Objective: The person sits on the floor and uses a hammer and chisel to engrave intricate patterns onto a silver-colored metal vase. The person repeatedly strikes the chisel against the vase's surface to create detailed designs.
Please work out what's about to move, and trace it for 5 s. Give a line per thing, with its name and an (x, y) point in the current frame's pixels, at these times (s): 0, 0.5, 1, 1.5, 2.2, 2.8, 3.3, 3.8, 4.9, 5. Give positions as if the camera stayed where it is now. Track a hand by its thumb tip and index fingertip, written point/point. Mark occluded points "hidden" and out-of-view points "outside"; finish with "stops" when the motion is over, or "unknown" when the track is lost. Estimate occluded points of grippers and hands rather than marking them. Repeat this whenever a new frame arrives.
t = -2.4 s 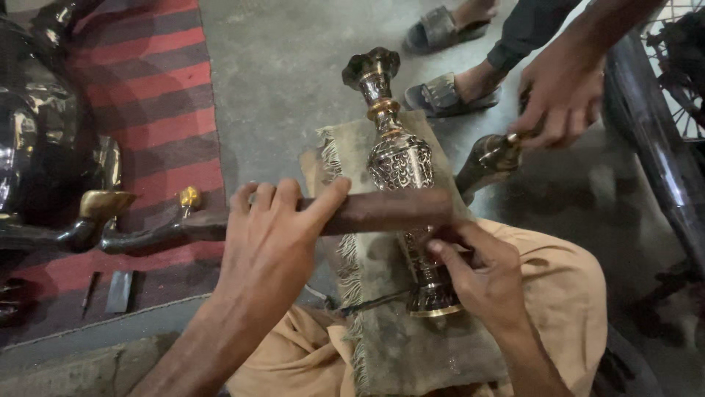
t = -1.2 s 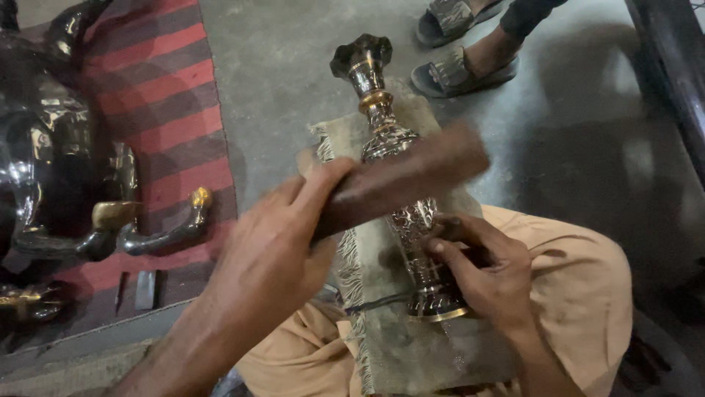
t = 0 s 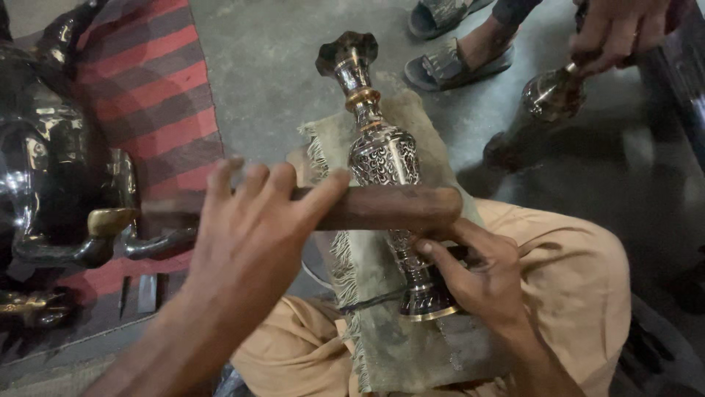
dark wooden mallet stick: (308, 208) (341, 186) (350, 176) (303, 188) (375, 162) (355, 175) (347, 178) (340, 173) (303, 169) (327, 189)
small metal chisel: hidden (429, 228) (431, 225) (441, 219) (427, 227) (429, 227) (428, 227) (428, 225) (445, 211) (471, 204)
left hand: (296, 216)/(337, 163) (292, 213)/(338, 158) (309, 224)/(339, 147) (285, 206)/(334, 153) (330, 222)/(351, 141) (310, 210)/(351, 144) (306, 193)/(355, 148) (308, 199)/(357, 142) (287, 188)/(343, 141) (279, 226)/(311, 164)
right hand: (426, 247)/(423, 225) (426, 244)/(422, 224) (427, 240)/(427, 217) (433, 231)/(427, 211) (426, 239)/(426, 215) (421, 241)/(423, 219) (423, 240)/(421, 221) (428, 238)/(424, 218) (443, 218)/(436, 205) (462, 210)/(456, 197)

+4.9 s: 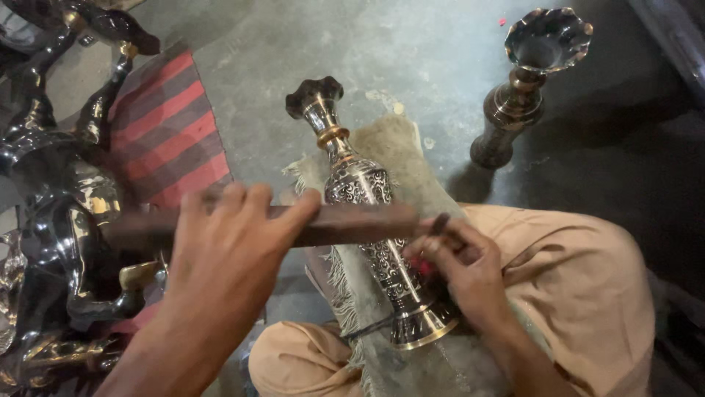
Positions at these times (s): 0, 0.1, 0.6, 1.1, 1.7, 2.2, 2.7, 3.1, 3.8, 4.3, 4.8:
dark wooden mallet stick: (270, 226) (302, 236) (317, 322) (305, 343) (319, 331) (300, 316) (270, 315) (270, 315) (288, 297) (274, 298) (267, 292)
small metal chisel: (433, 234) (457, 223) (469, 233) (503, 233) (406, 264) (401, 267) hidden hidden (400, 270) (405, 265) (410, 260)
engraved silver and black vase: (367, 204) (367, 204) (367, 204) (373, 217) (374, 205) stops
left hand: (265, 240)/(310, 190) (268, 273)/(287, 213) (336, 337)/(315, 292) (472, 336)/(474, 331) (329, 349)/(322, 313) (304, 343)/(286, 289) (266, 331)/(273, 276) (262, 325)/(275, 276) (272, 315)/(271, 265) (265, 303)/(277, 255) (260, 298)/(273, 250)
right hand: (430, 241)/(424, 228) (449, 231)/(443, 217) (463, 245)/(461, 219) (495, 236)/(494, 223) (404, 276)/(398, 251) (407, 278)/(399, 253) (400, 280)/(395, 261) (402, 282)/(395, 259) (401, 281)/(394, 258) (406, 278)/(399, 254) (407, 272)/(403, 252)

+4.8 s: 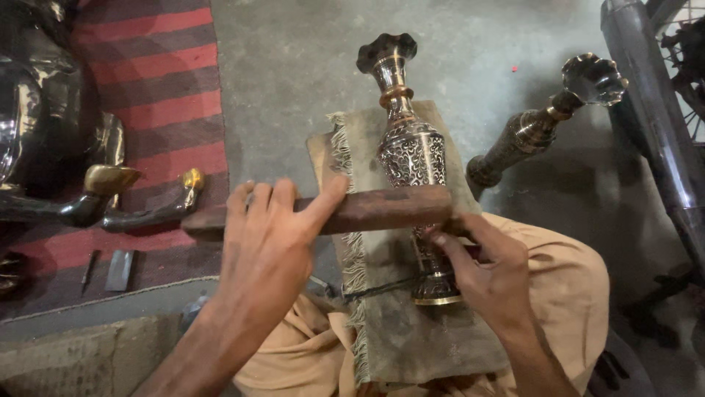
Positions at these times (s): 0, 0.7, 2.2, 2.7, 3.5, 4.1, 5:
dark wooden mallet stick: (322, 214) (323, 214) (337, 287) (325, 287) (338, 273) (334, 271) (315, 277)
small metal chisel: (446, 226) (469, 217) (409, 236) (410, 232) (409, 231) (407, 229) (422, 217)
left hand: (299, 224)/(342, 173) (297, 237)/(330, 178) (342, 322)/(315, 265) (345, 312)/(312, 264) (337, 300)/(316, 249) (340, 300)/(320, 246) (336, 300)/(305, 248)
right hand: (440, 237)/(441, 217) (460, 224)/(458, 207) (424, 257)/(403, 249) (423, 250)/(399, 227) (419, 252)/(399, 237) (421, 250)/(403, 234) (429, 234)/(411, 214)

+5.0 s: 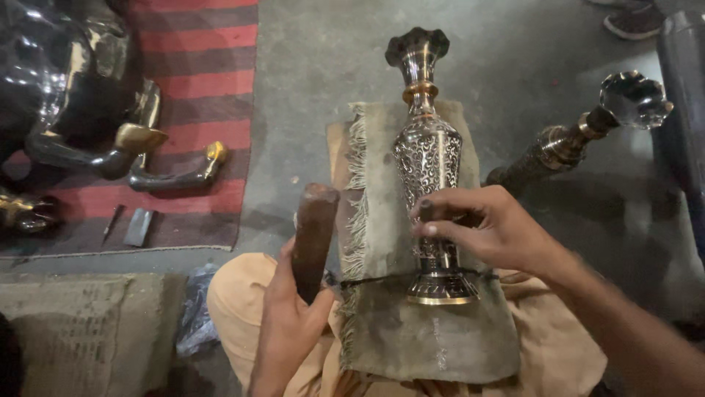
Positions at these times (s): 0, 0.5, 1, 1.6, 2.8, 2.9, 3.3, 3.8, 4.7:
dark wooden mallet stick: (310, 259) (336, 255) (334, 242) (309, 235) (321, 225) (335, 229) (334, 230) (285, 230) (341, 220)
small metal chisel: (423, 216) (418, 217) (415, 218) (414, 219) (415, 215) (420, 216) (422, 216) (444, 213) (431, 223)
left hand: (327, 285)/(304, 230) (335, 291)/(322, 230) (326, 273)/(324, 207) (324, 266)/(303, 205) (328, 255)/(314, 197) (323, 255)/(320, 198) (319, 259)/(317, 200) (329, 251)/(305, 211) (325, 248)/(339, 184)
right hand: (428, 233)/(412, 212) (424, 236)/(407, 206) (423, 237)/(411, 213) (419, 236)/(407, 209) (421, 233)/(412, 212) (421, 232)/(412, 214) (422, 235)/(413, 215) (445, 230)/(431, 208) (434, 239)/(423, 225)

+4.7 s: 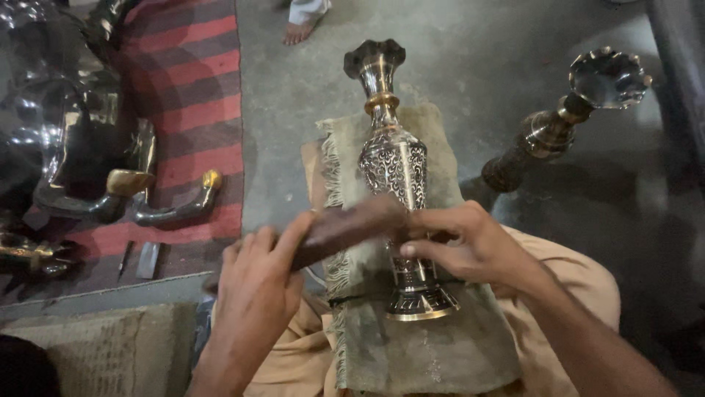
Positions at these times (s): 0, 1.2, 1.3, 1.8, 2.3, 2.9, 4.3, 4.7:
dark wooden mallet stick: (312, 243) (311, 229) (309, 219) (313, 228) (312, 213) (315, 227) (328, 213) (329, 204)
small metal chisel: (404, 234) (408, 227) (406, 226) (410, 226) (407, 226) (423, 232) (417, 228) (416, 227)
left hand: (300, 271)/(303, 208) (292, 261)/(305, 197) (295, 257)/(304, 195) (299, 255)/(307, 194) (304, 253)/(301, 185) (320, 271)/(299, 220) (297, 239)/(325, 181) (297, 245)/(322, 185)
right hand: (409, 250)/(397, 236) (409, 245)/(399, 218) (411, 243)/(399, 219) (412, 245)/(401, 225) (411, 245)/(402, 232) (424, 247)/(411, 232) stops

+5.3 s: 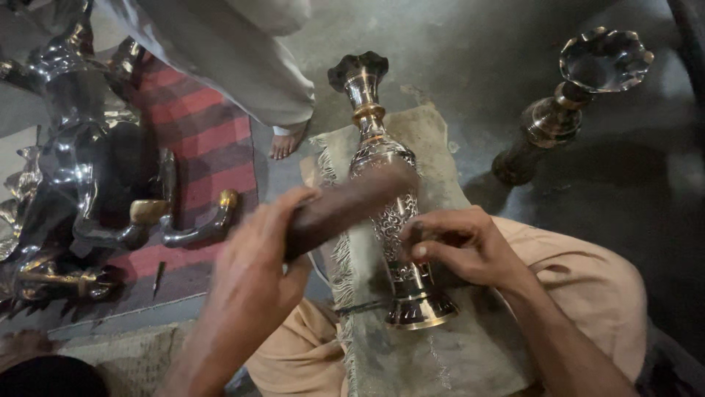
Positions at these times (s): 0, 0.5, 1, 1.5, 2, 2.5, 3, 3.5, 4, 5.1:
dark wooden mallet stick: (319, 218) (305, 233) (292, 255) (300, 309) (300, 309) (312, 296) (305, 268) (299, 257) (308, 260) (306, 251)
small metal chisel: (413, 236) (418, 233) (461, 214) (461, 218) (408, 238) (393, 247) (397, 249) (391, 244) (396, 244) (400, 239)
left hand: (299, 253)/(305, 193) (289, 242)/(313, 191) (288, 284)/(281, 235) (437, 344)/(438, 326) (440, 342)/(445, 337) (316, 321)/(315, 293) (301, 292)/(298, 239) (300, 291)/(286, 233) (301, 285)/(288, 231) (295, 281)/(298, 227)
right hand: (417, 252)/(406, 238) (418, 254)/(407, 240) (454, 223)/(447, 213) (458, 227)/(452, 203) (411, 256)/(398, 234) (398, 267)/(380, 245) (400, 267)/(385, 253) (398, 262)/(385, 239) (399, 263)/(389, 244) (401, 260)/(393, 242)

